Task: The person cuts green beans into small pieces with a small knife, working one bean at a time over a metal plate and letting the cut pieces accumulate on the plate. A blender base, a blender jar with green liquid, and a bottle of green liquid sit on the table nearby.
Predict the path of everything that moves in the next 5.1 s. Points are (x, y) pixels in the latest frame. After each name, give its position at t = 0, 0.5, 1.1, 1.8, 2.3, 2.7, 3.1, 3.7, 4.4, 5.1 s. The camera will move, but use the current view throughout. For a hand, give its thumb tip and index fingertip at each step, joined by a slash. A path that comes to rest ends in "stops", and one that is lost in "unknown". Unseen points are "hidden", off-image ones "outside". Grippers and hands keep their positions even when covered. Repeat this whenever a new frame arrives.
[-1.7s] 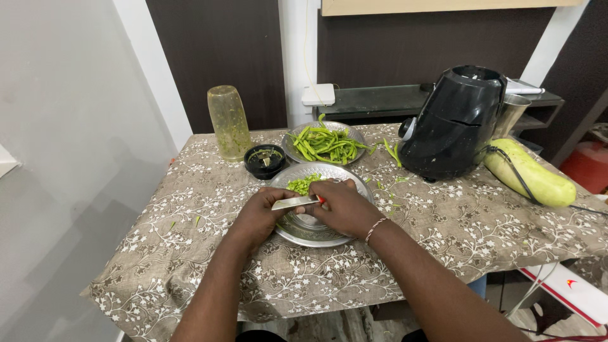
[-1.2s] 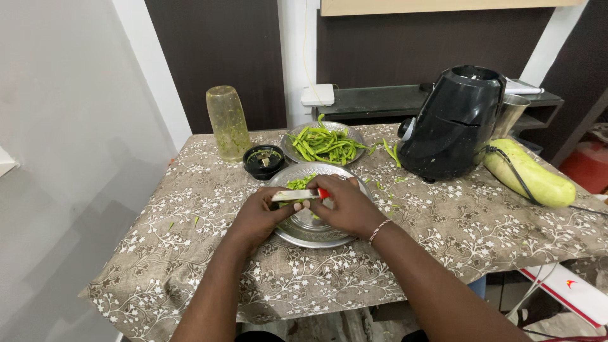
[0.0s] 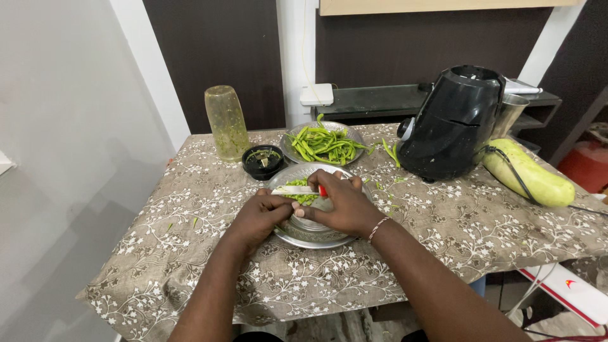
small red-handled knife: (304, 190) (304, 195) (305, 201) (313, 194) (316, 195) (319, 201) (317, 203) (314, 209) (322, 197) (322, 202)
single green bean: hidden (299, 202) (301, 202) (304, 201) (305, 203) (291, 219) (297, 218) (289, 230) (297, 222) (313, 227)
right hand: (298, 216)/(312, 188) (298, 217)/(311, 198) (298, 215)/(318, 209) (312, 207)/(311, 188) (317, 206)/(311, 190) (316, 213)/(312, 201) (317, 214)/(312, 201) (315, 220)/(311, 205) (318, 205)/(310, 191) (313, 211)/(314, 203)

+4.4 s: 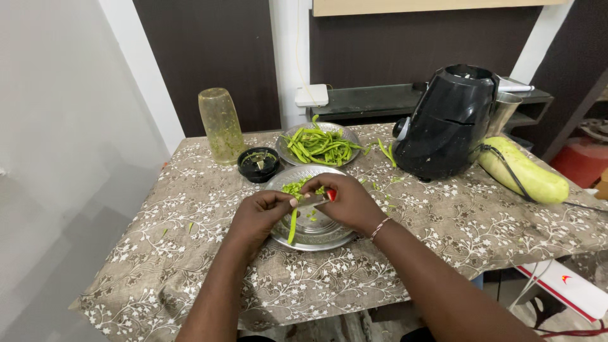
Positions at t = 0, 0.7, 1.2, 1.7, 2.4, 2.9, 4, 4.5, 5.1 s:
small red-handled knife: (317, 199) (317, 203) (305, 196) (296, 200) (294, 206) (306, 195) (312, 208) (318, 196) (305, 191)
single green bean: (293, 224) (309, 229) (295, 229) (295, 233) (286, 239) (297, 230) (289, 198) (288, 223) (285, 219)
left hand: (293, 203)/(296, 202) (298, 212)/(299, 207) (292, 207)/(293, 201) (294, 211)/(288, 199) (291, 218)/(293, 210) (297, 208)/(289, 212) (275, 188)/(276, 186) (297, 214)/(298, 200) (293, 207)/(296, 206)
right hand: (313, 207)/(305, 192) (309, 213)/(310, 205) (307, 207)/(309, 194) (297, 216)/(305, 208) (292, 224)/(307, 211) (307, 213)/(304, 195) (313, 215)/(302, 201) (309, 203)/(307, 193) (298, 216)/(310, 182)

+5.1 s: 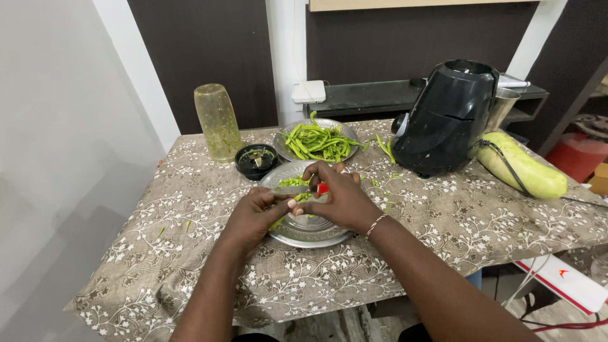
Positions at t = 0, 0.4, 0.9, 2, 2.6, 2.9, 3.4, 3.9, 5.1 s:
small red-handled knife: (302, 189) (298, 197) (296, 203) (293, 205) (316, 198) (313, 200) (321, 182) (325, 193) (371, 205)
single green bean: (282, 218) (298, 204) (297, 209) hidden (285, 223) (295, 222) (312, 205) (306, 202) (303, 224)
left hand: (290, 206)/(293, 205) (294, 208)/(294, 207) (289, 215)/(293, 207) (289, 211)/(292, 203) (289, 208)/(293, 206) (294, 208)/(294, 197) (305, 190)/(305, 190) (295, 191)/(296, 194) (308, 205)/(303, 196)
right hand: (295, 215)/(307, 180) (292, 220)/(304, 195) (295, 218)/(313, 211) (288, 222)/(307, 209) (305, 210)/(300, 197) (309, 207)/(304, 191) (319, 187)/(316, 171) (327, 201)/(323, 186) (381, 211)/(386, 197)

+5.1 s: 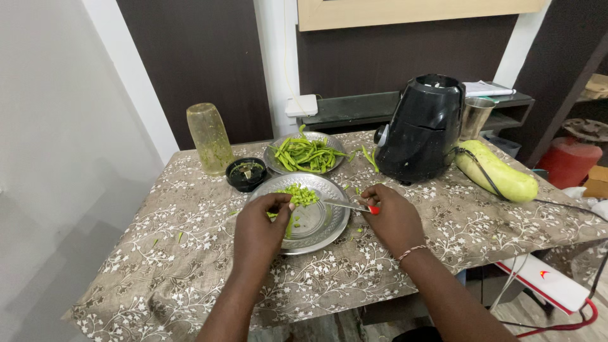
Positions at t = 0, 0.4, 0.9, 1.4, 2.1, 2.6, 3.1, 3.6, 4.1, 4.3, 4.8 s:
small red-handled knife: (353, 207) (353, 210) (349, 206) (345, 226) (318, 202) (333, 221) (328, 225) (325, 232) (324, 236) (333, 219) (307, 178)
single green bean: (288, 225) (264, 223) (275, 216) (274, 220) (269, 225) (295, 213) (304, 219) (304, 218) (305, 219) (306, 216) (305, 227)
left hand: (292, 207)/(288, 200) (262, 206)/(261, 201) (271, 223)/(273, 212) (273, 223)/(272, 212) (280, 228)/(280, 219) (292, 216)/(294, 205) (303, 224)/(299, 215) (302, 221)/(298, 217) (301, 221)/(297, 219) (303, 218)/(299, 215) (312, 223)/(309, 217)
right hand: (363, 212)/(367, 199) (361, 214)/(367, 195) (360, 209)/(359, 193) (299, 223)/(292, 228) (329, 218)/(321, 196) (338, 238)/(337, 218) (339, 238)/(338, 222) (335, 248)/(328, 228) (337, 249)/(332, 239) (352, 228)/(346, 220) (328, 183)/(319, 177)

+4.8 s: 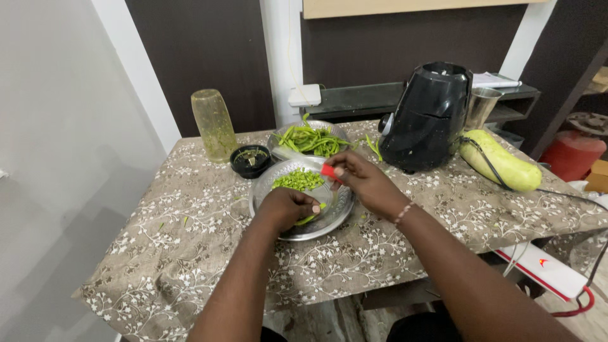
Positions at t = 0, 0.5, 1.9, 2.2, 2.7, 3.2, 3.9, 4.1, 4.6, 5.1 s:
small red-handled knife: (313, 166) (312, 165) (296, 187) (294, 191) (293, 194) (294, 200) (293, 199) (293, 199) (292, 203) (292, 189)
single green bean: (310, 216) (287, 206) (287, 196) (292, 199) (285, 211) (292, 206) (294, 204) (295, 203) (295, 205) (295, 197)
left hand: (318, 212)/(314, 206) (289, 192)/(288, 189) (286, 195)/(292, 200) (288, 199)/(290, 207) (289, 202)/(279, 193) (287, 207)/(289, 205) (286, 207)/(286, 202) (288, 206)/(287, 202) (286, 207)/(290, 202) (290, 200)/(295, 203)
right hand: (334, 171)/(326, 165) (330, 173)/(322, 169) (295, 204)/(309, 188) (295, 210)/(311, 196) (298, 210)/(312, 199) (294, 214)/(315, 207) (296, 213)/(309, 201) (294, 213)/(307, 203) (296, 214)/(307, 202) (302, 208)/(307, 190)

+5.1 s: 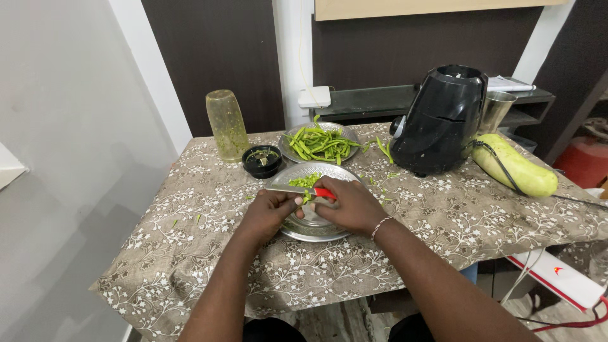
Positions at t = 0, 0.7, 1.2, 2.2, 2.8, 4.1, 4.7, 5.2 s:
right hand: (313, 208)/(318, 191) (316, 187)/(329, 197) (305, 200)/(325, 188) (306, 210)/(323, 208) (317, 204)/(314, 196) (323, 189)/(321, 196) (314, 202)/(319, 190) (309, 208)/(315, 192)

